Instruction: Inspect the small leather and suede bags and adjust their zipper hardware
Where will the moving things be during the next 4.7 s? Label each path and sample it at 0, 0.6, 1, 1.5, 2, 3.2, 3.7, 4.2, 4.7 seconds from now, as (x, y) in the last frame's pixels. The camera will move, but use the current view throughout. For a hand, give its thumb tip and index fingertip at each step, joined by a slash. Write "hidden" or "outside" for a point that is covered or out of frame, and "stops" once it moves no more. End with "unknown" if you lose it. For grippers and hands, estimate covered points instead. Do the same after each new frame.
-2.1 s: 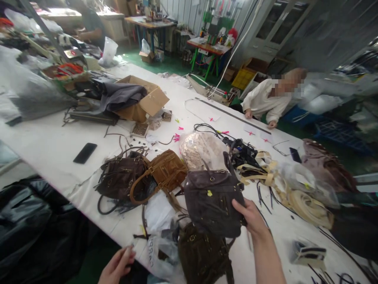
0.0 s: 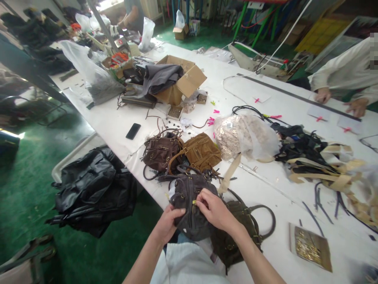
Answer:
dark gray suede handbag: (194, 207) (194, 208) (194, 207) (194, 207) (193, 205) (185, 208) (183, 207) (182, 210) (183, 210)
small yellow tag: (194, 202) (194, 204) (194, 202) (196, 200) (195, 198) (189, 217) (183, 222) (182, 216) (183, 220)
left hand: (186, 211)/(188, 204) (186, 212)/(187, 204) (183, 212)/(184, 204) (182, 210)/(184, 201) (181, 210)/(182, 203) (169, 207)/(166, 202) (173, 225)/(179, 219) (176, 224)/(178, 232) (176, 225)/(178, 232)
right hand: (198, 202)/(200, 206) (197, 203)/(199, 206) (197, 201)/(199, 206) (201, 198)/(201, 204) (202, 198)/(199, 203) (190, 217)/(188, 215) (185, 221)/(185, 226) (186, 215)/(184, 219) (186, 218)/(186, 222)

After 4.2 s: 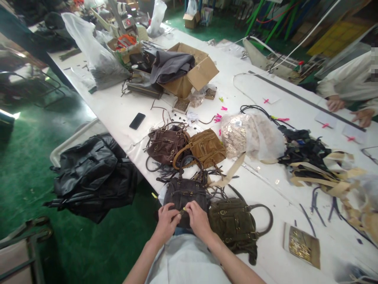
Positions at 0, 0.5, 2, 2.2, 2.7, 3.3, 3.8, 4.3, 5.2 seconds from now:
right hand: (189, 208)/(187, 212) (188, 211)/(188, 215) (186, 213)/(188, 216) (187, 220)/(188, 211) (186, 215)/(184, 213) (186, 215)/(184, 216) (187, 216)/(185, 217) stops

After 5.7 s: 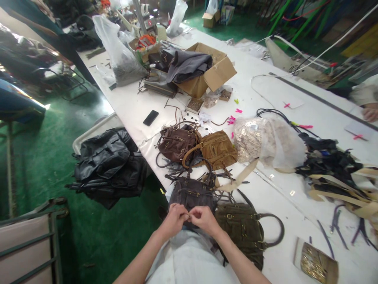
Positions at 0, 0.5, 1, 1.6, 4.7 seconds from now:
olive green suede handbag: (239, 232) (239, 232) (239, 232) (239, 232) (174, 226)
small yellow tag: (189, 215) (188, 212) (190, 216) (208, 209) hidden
left hand: (186, 216)/(188, 223) (188, 212)/(190, 217) (187, 218)/(187, 222) (176, 212)/(175, 214) (151, 209)/(158, 192)
right hand: (191, 217)/(189, 219) (190, 214)/(189, 212) (189, 221)/(190, 221) (208, 216)/(209, 219) (211, 262)/(221, 227)

